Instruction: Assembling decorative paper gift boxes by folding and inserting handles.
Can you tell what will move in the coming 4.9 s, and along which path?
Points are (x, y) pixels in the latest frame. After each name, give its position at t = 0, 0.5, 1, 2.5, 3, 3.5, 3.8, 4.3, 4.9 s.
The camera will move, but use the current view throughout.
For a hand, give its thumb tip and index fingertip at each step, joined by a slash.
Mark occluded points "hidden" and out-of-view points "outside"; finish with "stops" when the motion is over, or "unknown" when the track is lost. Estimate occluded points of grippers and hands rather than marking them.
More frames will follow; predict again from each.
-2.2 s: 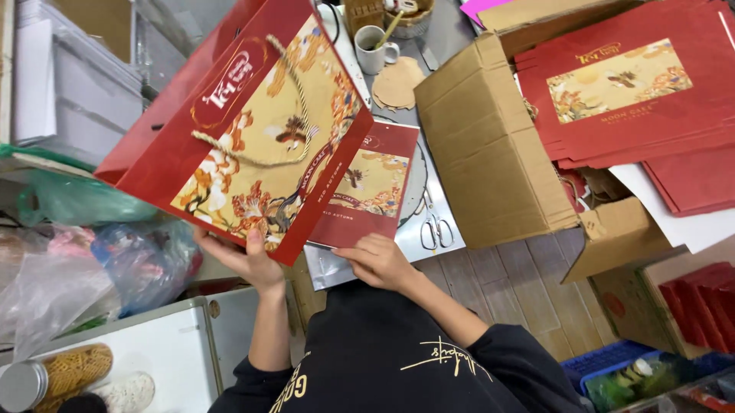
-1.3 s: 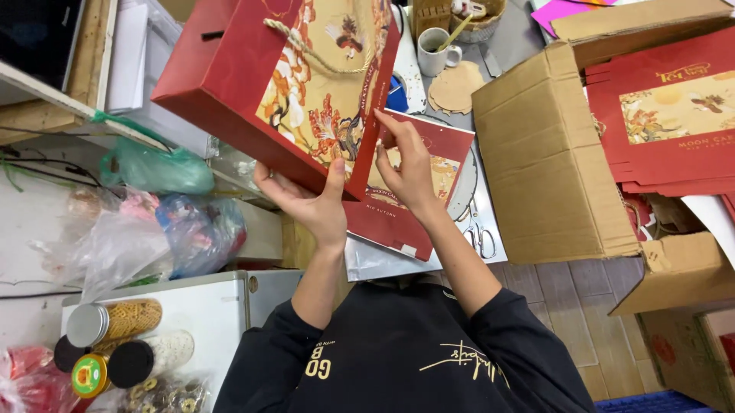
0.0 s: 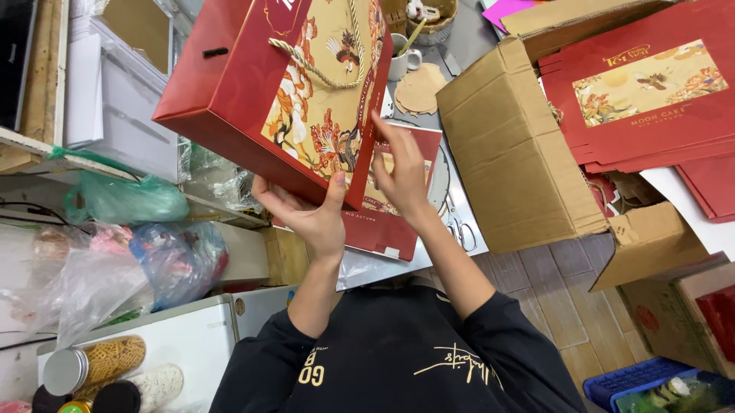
red gift bag with gold rope handles: (287, 92) (291, 90) (307, 98) (228, 269) outside outside outside stops
red mooncake gift bag without handles: (390, 195) (390, 195) (390, 195) (390, 195) (390, 195) (390, 195) (390, 195) (390, 195) (310, 199)
left hand: (339, 175)/(268, 163) (345, 178)/(271, 170) (358, 185)/(285, 174) (303, 332)/(232, 346) outside outside outside (241, 340)/(205, 346) (318, 220)/(281, 199)
right hand: (376, 152)/(376, 114) (388, 115)/(385, 73) (391, 154)/(389, 112) (340, 277)/(324, 251) (320, 397)/(290, 410) outside (319, 380)/(300, 381) (330, 314)/(314, 311) (512, 145)/(513, 133)

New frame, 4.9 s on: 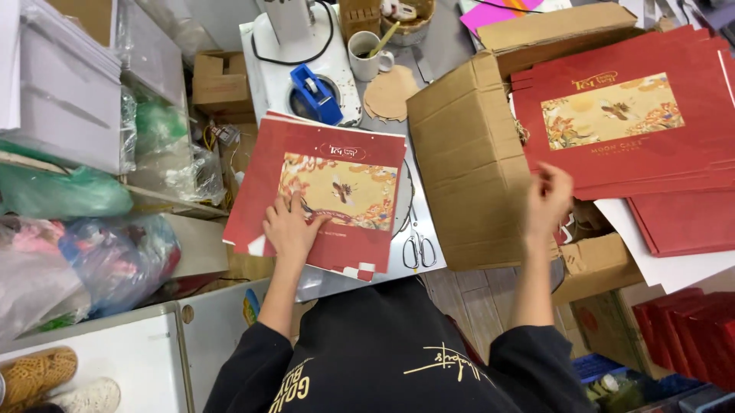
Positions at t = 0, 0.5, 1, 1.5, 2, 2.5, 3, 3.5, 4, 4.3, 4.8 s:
red mooncake gift bag without handles: (327, 193) (357, 163) (347, 133) (362, 189) (346, 190) (387, 215) (373, 222) (386, 220) (449, 144) (434, 170) (414, 176)
left hand: (329, 215)/(295, 186) (304, 181)/(272, 166) (260, 154)/(253, 154) (256, 188)/(230, 176) (265, 171)/(241, 164) (406, 161)/(398, 148) (405, 208)/(402, 164) (368, 182)/(350, 169) (335, 156)/(254, 96) (353, 223)/(344, 146) (339, 188)/(300, 157)
right hand: (538, 177)/(541, 165) (412, 192)/(431, 165) (421, 167)/(440, 136) (408, 176)/(440, 135) (422, 190)/(434, 181) (501, 217)/(447, 189) (455, 186)/(469, 174) (451, 182)/(479, 186) (493, 147)/(489, 142) (486, 174)/(481, 168) (523, 155)/(480, 148)

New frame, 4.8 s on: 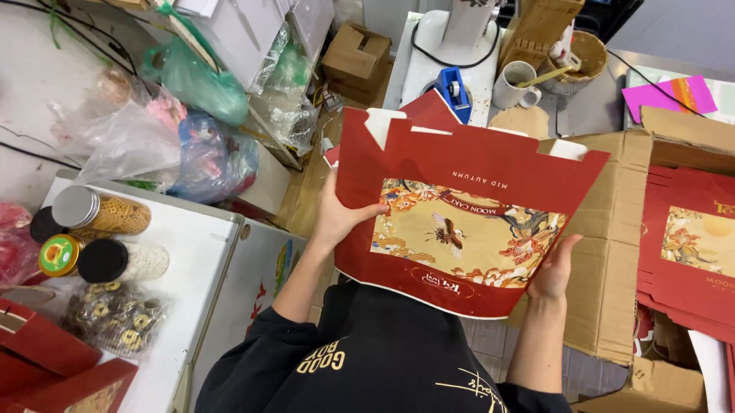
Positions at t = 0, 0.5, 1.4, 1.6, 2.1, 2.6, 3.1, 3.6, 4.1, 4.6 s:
red mooncake gift bag without handles: (459, 218) (458, 195) (455, 177) (457, 177) (459, 174) (458, 168) (458, 172) (461, 178) (453, 167) (431, 165)
left hand: (383, 207)/(355, 163) (380, 211)/(331, 144) (366, 144)/(375, 152) (367, 156)/(374, 158) (390, 157)/(390, 128) (444, 202)/(454, 141) (437, 192)/(441, 174) (388, 184)/(375, 167) (382, 143)/(371, 127) (440, 237)/(436, 181)
right hand: (579, 235)/(534, 209) (541, 244)/(589, 175) (553, 184)/(549, 187) (551, 188)/(544, 185) (545, 185)/(550, 179) (498, 190)/(519, 166) (468, 197)/(470, 182) (517, 209)/(531, 196) (527, 217)/(526, 196) (396, 316)/(403, 267)

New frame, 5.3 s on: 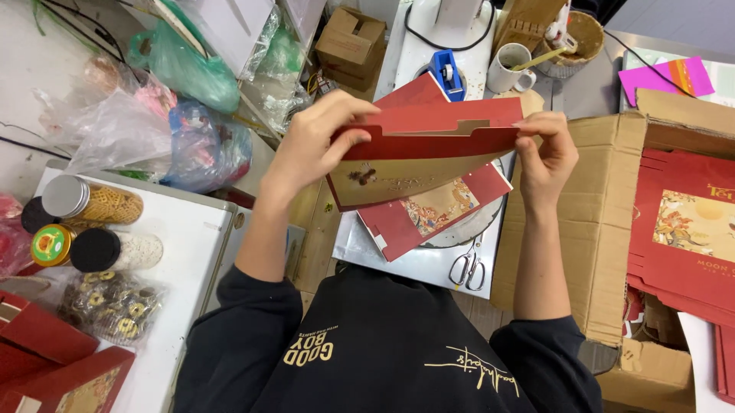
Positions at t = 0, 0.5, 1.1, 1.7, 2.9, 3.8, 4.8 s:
red mooncake gift bag without handles: (425, 151) (410, 147) (420, 138) (417, 142) (422, 148) (432, 152) (426, 161)
left hand: (367, 132)/(370, 110) (339, 135)/(326, 118) (409, 163)/(409, 101) (399, 165)/(393, 124) (378, 172)/(371, 146) (385, 174)/(379, 147) (397, 138)/(414, 115)
right hand: (518, 140)/(521, 126) (495, 121)/(488, 118) (452, 147)/(476, 106) (441, 162)/(447, 129) (463, 170)/(470, 147) (483, 184)/(492, 162) (441, 186)/(467, 187)

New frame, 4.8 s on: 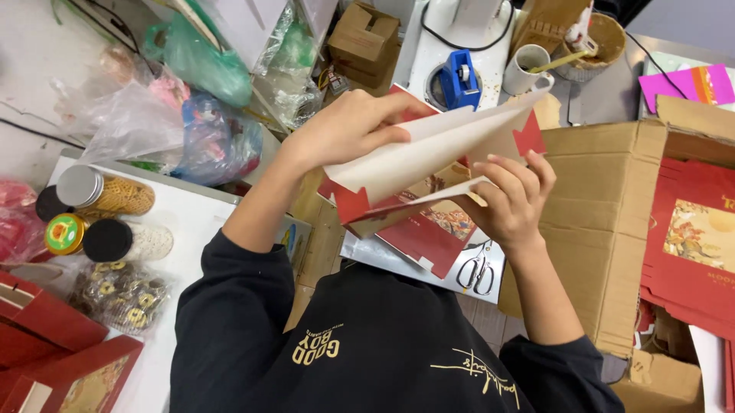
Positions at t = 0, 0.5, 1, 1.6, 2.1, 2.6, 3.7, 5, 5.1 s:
red mooncake gift bag without handles: (436, 161) (443, 180) (441, 177) (444, 150) (429, 143) (424, 153) (454, 168) (453, 162) (452, 161)
left hand: (408, 137)/(426, 114) (364, 207)/(356, 205) (352, 218)/(324, 195) (375, 169)/(365, 130) (370, 154)/(357, 117) (367, 153)/(344, 114) (389, 172)/(382, 136) (386, 161)/(378, 140) (386, 168)/(380, 154)
right hand: (450, 186)/(477, 188) (469, 191)/(483, 185) (496, 203)/(523, 175) (511, 162)/(567, 110) (528, 141)/(529, 120) (502, 162)/(520, 157) (564, 162)/(579, 145) (524, 191)/(523, 165) (519, 188)/(525, 165)

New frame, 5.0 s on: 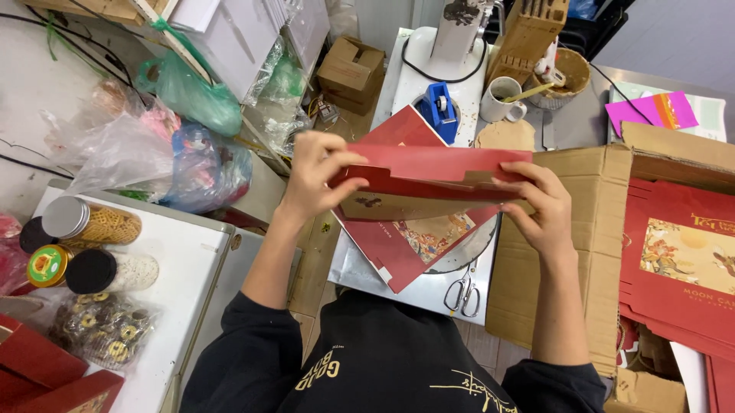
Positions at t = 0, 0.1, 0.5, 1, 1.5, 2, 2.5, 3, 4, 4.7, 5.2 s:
red mooncake gift bag without handles: (431, 181) (430, 180) (418, 179) (415, 183) (408, 183) (421, 181) (423, 184) (452, 140) (431, 204) (362, 177) (361, 205)
metal scissors: (464, 290) (464, 290) (464, 290) (464, 290) (464, 290) (464, 290) (464, 290) (464, 290) (464, 290) (477, 274) (527, 264)
left hand: (367, 182)/(358, 162) (366, 189)/(360, 175) (350, 197)/(335, 165) (349, 165)/(351, 151) (364, 195)/(359, 166) (375, 205)/(356, 144) (372, 201)/(361, 142) (383, 228)/(385, 216) (370, 225)/(351, 193) (343, 169)/(332, 108) (319, 194)/(314, 133)
right hand: (498, 207)/(497, 182) (494, 204)/(499, 182) (489, 211)/(496, 204) (489, 205)/(517, 193) (439, 213)/(457, 190) (443, 223)/(499, 164) (476, 228)/(546, 162) (475, 238)/(482, 195) (522, 240)/(526, 194) (480, 287)/(493, 272) (513, 267)/(523, 239)

